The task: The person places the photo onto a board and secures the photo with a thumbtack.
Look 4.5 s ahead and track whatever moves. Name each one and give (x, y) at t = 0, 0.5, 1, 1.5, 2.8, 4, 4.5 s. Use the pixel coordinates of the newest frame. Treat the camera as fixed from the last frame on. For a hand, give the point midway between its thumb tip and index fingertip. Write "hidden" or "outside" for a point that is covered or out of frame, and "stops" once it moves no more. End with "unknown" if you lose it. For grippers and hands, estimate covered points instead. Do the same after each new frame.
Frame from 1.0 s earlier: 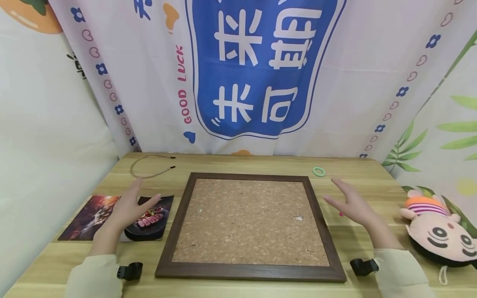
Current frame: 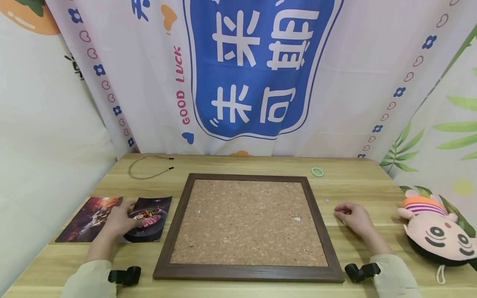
photo of a steak dish: (148, 219) (147, 218) (149, 218) (148, 199) (259, 187) (289, 200) (289, 200)
bright pink thumbtack: hidden hidden hidden (344, 195) (306, 171) (292, 183) (290, 184)
left hand: (134, 212) (136, 212) (133, 208) (127, 190) (238, 180) (269, 194) (270, 195)
right hand: (328, 211) (332, 213) (335, 209) (337, 192) (298, 166) (284, 178) (283, 182)

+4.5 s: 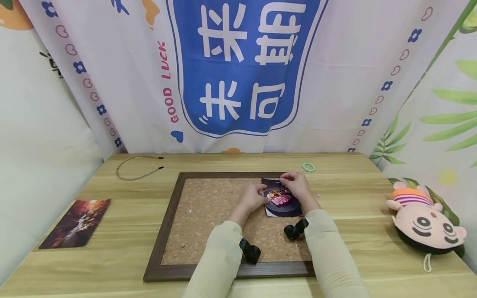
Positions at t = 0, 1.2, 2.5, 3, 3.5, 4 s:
right hand: (274, 179) (272, 179) (273, 180) (273, 182) (274, 179) (294, 166)

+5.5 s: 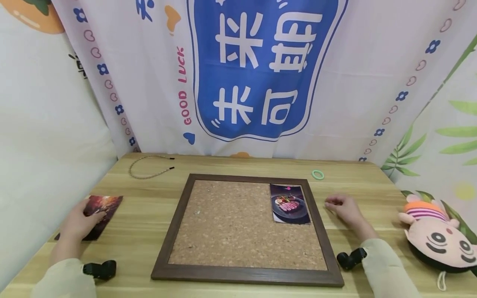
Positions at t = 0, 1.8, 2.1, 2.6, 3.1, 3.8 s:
photo of a red autumn forest: (97, 215) (131, 197) (162, 190) (193, 191) (207, 200) (209, 200)
pale lilac thumbtack: (326, 204) (331, 192) (321, 182) (277, 168) (235, 177) hidden
left hand: (92, 203) (115, 187) (146, 181) (175, 184) (189, 191) (194, 191)
right hand: (318, 202) (323, 189) (313, 179) (268, 167) (228, 176) (212, 188)

